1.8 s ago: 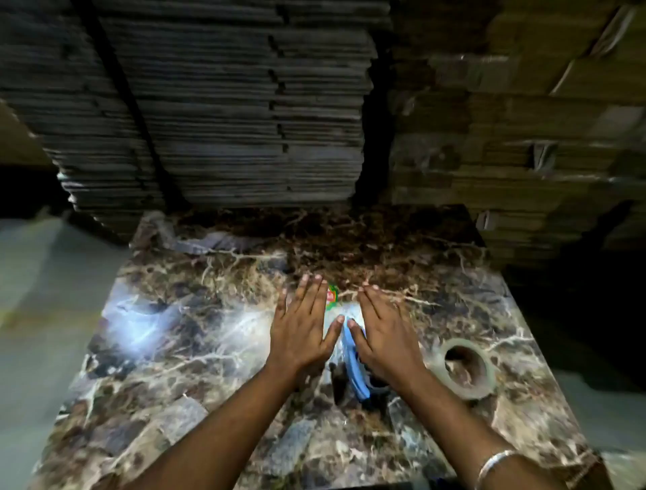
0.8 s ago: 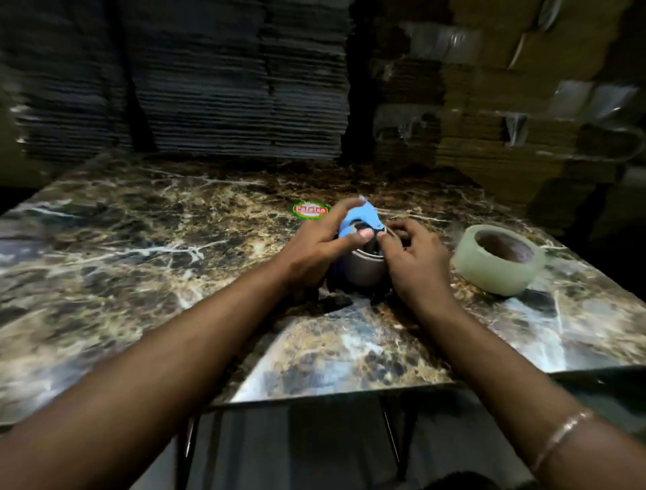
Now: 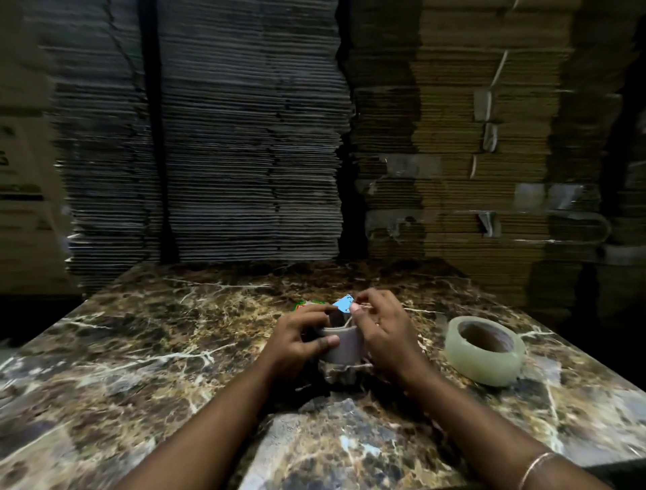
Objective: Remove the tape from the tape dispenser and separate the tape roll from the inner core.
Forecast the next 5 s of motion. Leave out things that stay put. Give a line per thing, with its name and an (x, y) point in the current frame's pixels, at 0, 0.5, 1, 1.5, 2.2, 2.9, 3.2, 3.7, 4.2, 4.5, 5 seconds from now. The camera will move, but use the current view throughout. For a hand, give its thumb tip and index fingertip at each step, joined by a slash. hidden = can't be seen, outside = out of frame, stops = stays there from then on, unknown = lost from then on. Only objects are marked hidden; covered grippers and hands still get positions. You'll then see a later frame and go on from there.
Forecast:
blue tape dispenser: (342, 319) (307, 333) (313, 336) (309, 336) (303, 332) (323, 328) (324, 329) (319, 329) (307, 338) stops
empty white tape core: (343, 343) (311, 306) (311, 308) (308, 309) (304, 307) (329, 295) (333, 295) (331, 295) (310, 301) (305, 303) (310, 303)
left hand: (341, 337)/(334, 337) (297, 301)/(308, 297) (293, 295)/(304, 297) (306, 331)/(307, 304) (304, 349)/(306, 297) (309, 350)/(285, 290) (307, 350)/(283, 287) (318, 345)/(308, 294) (295, 293)/(305, 298) (285, 284)/(305, 289) (287, 291)/(307, 299)
right hand: (353, 306)/(351, 306) (317, 285)/(323, 304) (320, 282)/(328, 304) (316, 315)/(314, 286) (309, 317)/(320, 298) (348, 288)/(356, 292) (352, 288)/(360, 294) (348, 290)/(348, 296) (329, 291)/(327, 288) (329, 272)/(318, 275) (310, 313)/(315, 284)

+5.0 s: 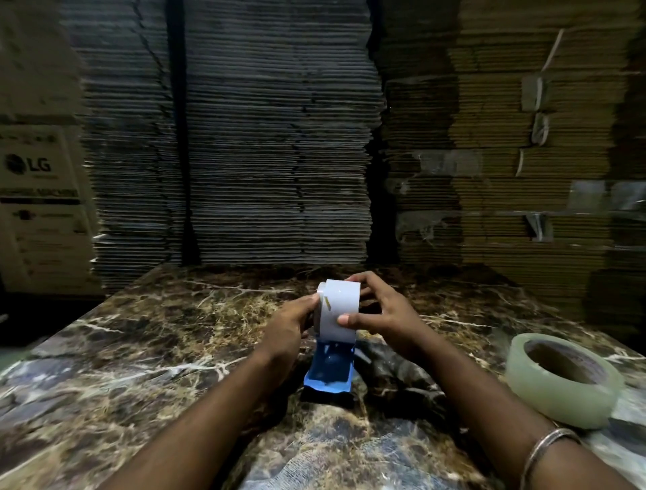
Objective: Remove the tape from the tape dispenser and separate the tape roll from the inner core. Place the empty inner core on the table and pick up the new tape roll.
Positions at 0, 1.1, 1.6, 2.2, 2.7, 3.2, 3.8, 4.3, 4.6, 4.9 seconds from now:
blue tape dispenser: (332, 352) (343, 348) (333, 346) (334, 352) (333, 352) (333, 351) (331, 358) (333, 342) (336, 335) (336, 336)
empty white tape core: (340, 310) (372, 310) (387, 302) (384, 301) (385, 305) (396, 298) stops
left hand: (311, 295)/(334, 305) (335, 287)/(347, 309) (331, 285)/(336, 315) (331, 286)/(331, 318) (328, 287)/(327, 305) (330, 286)/(318, 296) (359, 357)/(338, 340) (330, 372)/(316, 331) (318, 360)/(311, 325) (315, 361)/(312, 322)
right hand: (338, 322)/(343, 288) (374, 312)/(366, 290) (388, 298)/(377, 284) (369, 303)/(402, 279) (380, 312)/(390, 296) (359, 315)/(352, 294) (350, 332)/(347, 310) (358, 350)/(348, 312) (360, 356)/(350, 311) (364, 359)/(354, 319)

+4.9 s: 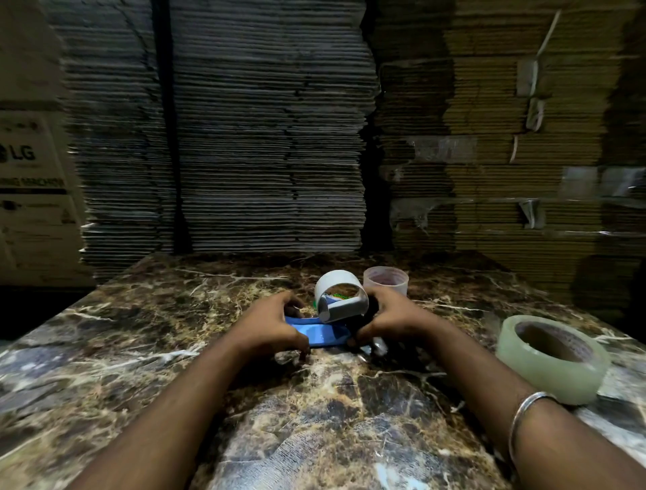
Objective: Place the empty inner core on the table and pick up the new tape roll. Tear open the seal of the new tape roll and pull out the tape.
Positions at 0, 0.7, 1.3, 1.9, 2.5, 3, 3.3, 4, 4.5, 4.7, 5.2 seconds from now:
full roll of clear tape: (552, 359) (552, 359) (552, 359) (552, 359) (535, 344) (466, 321) (445, 321) (437, 319) (437, 318) (439, 319) (429, 327)
left hand: (308, 346)/(306, 309) (297, 301)/(293, 281) (431, 277)/(423, 255) (445, 303)/(440, 299) (432, 307)/(439, 313) (457, 311)/(466, 320) (448, 304)/(451, 306) (435, 297)/(438, 300) (454, 320)/(415, 284) (457, 319)/(424, 264) (451, 310)/(427, 272)
right hand: (358, 344)/(348, 304) (364, 277)/(367, 256) (470, 231)/(452, 242) (476, 259)/(483, 269) (499, 340)/(516, 344) (466, 315)/(472, 315) (451, 326)/(451, 317) (431, 258)/(438, 284) (439, 267)/(440, 272) (442, 265)/(443, 267) (448, 253)/(446, 255)

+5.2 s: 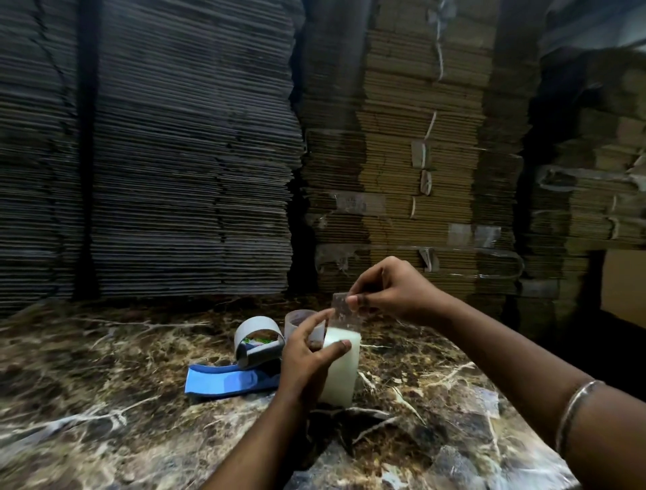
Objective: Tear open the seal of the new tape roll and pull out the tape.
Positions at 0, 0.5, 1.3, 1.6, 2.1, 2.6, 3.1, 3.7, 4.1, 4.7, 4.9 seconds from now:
blue tape dispenser: (241, 366) (241, 366) (241, 366) (241, 366) (241, 366) (241, 366) (264, 376) (265, 393) (259, 390) (248, 385) (236, 386)
full roll of clear tape: (339, 366) (349, 376) (350, 374) (350, 377) (352, 378) (363, 383) (367, 384) (362, 386) (352, 385) (311, 378) (277, 377)
left hand: (353, 350)/(336, 316) (362, 353)/(354, 307) (362, 358)/(358, 318) (360, 356)/(352, 321) (357, 351)/(349, 323) (318, 313)/(312, 309) (286, 329)/(273, 337) (293, 338)/(282, 344) (276, 324)/(267, 338) (248, 320)/(246, 334) (243, 319)/(248, 325)
right hand: (349, 301)/(348, 302) (355, 293)/(355, 297) (355, 306)/(349, 315) (358, 340)/(344, 342) (338, 375)/(340, 339) (338, 374)/(342, 341) (341, 373)/(341, 338) (339, 376)/(341, 335) (333, 378)/(340, 333) (295, 382)/(322, 323) (263, 379)/(296, 317)

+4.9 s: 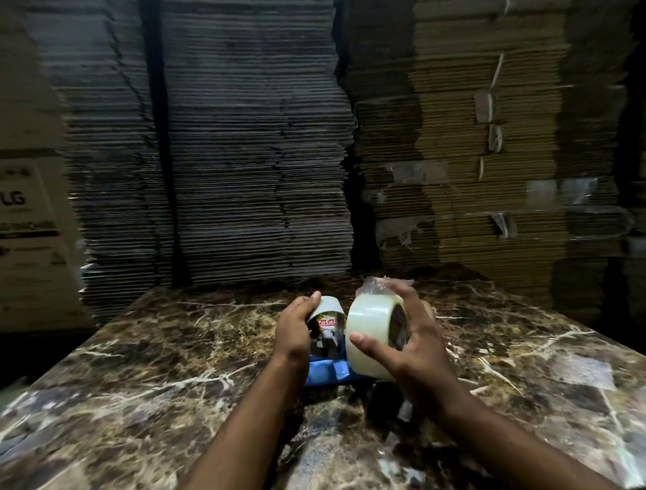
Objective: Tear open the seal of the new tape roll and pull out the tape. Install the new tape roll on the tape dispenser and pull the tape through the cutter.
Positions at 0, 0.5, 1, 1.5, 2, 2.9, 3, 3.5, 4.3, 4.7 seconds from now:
blue tape dispenser: (326, 353) (318, 371) (315, 371) (313, 371) (327, 370) (336, 371) (336, 371) (320, 372) stops
full roll of clear tape: (376, 335) (332, 328) (341, 327) (338, 320) (334, 323) (332, 330) (332, 331) (317, 336) stops
left hand: (322, 293)/(327, 299) (317, 299)/(327, 302) (314, 303)/(336, 303) (308, 306)/(324, 304) (320, 303)/(335, 309) (313, 304)/(323, 307) (313, 304)/(323, 306) (298, 303)/(316, 306) (301, 300)/(318, 314) (301, 300)/(317, 313)
right hand: (352, 345)/(375, 287) (305, 349)/(342, 280) (307, 341)/(346, 283) (305, 324)/(350, 277) (335, 304)/(340, 286) (378, 310)/(361, 302) (378, 303)/(370, 299) (347, 299)/(345, 301) (356, 306)/(365, 303) (359, 308)/(360, 316)

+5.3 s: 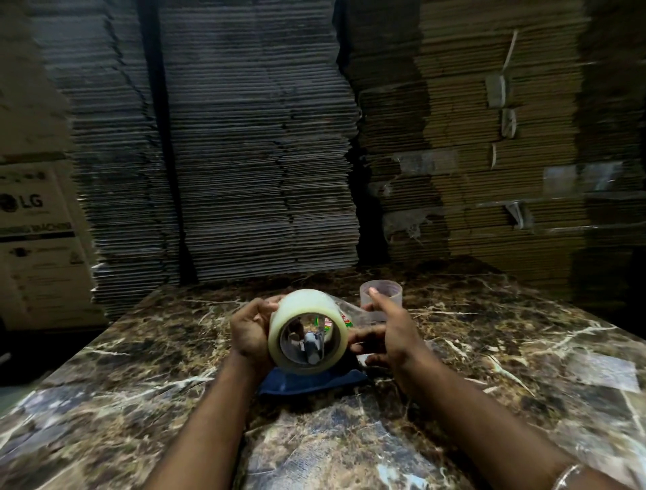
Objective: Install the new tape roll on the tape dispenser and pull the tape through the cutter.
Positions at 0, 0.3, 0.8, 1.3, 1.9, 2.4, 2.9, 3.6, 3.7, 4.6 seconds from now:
full roll of clear tape: (309, 332) (311, 331) (310, 333) (309, 333) (308, 333) (308, 334) (297, 332) (300, 330) (304, 331) (294, 329)
left hand: (284, 312)/(300, 299) (292, 306)/(304, 300) (293, 297)/(307, 308) (295, 293)/(317, 310) (284, 305)/(299, 301) (289, 313)/(301, 308) (268, 304)/(289, 314) (278, 299)/(305, 305) (291, 296)/(313, 306) (267, 297)/(299, 306)
right hand: (370, 289)/(356, 310) (370, 294)/(357, 319) (358, 318)/(356, 350) (352, 324)/(353, 334) (357, 319)/(357, 324) (360, 338)/(363, 343) (357, 334)/(361, 337) (362, 338)/(357, 341) (368, 342)/(360, 342) (361, 340)/(359, 336)

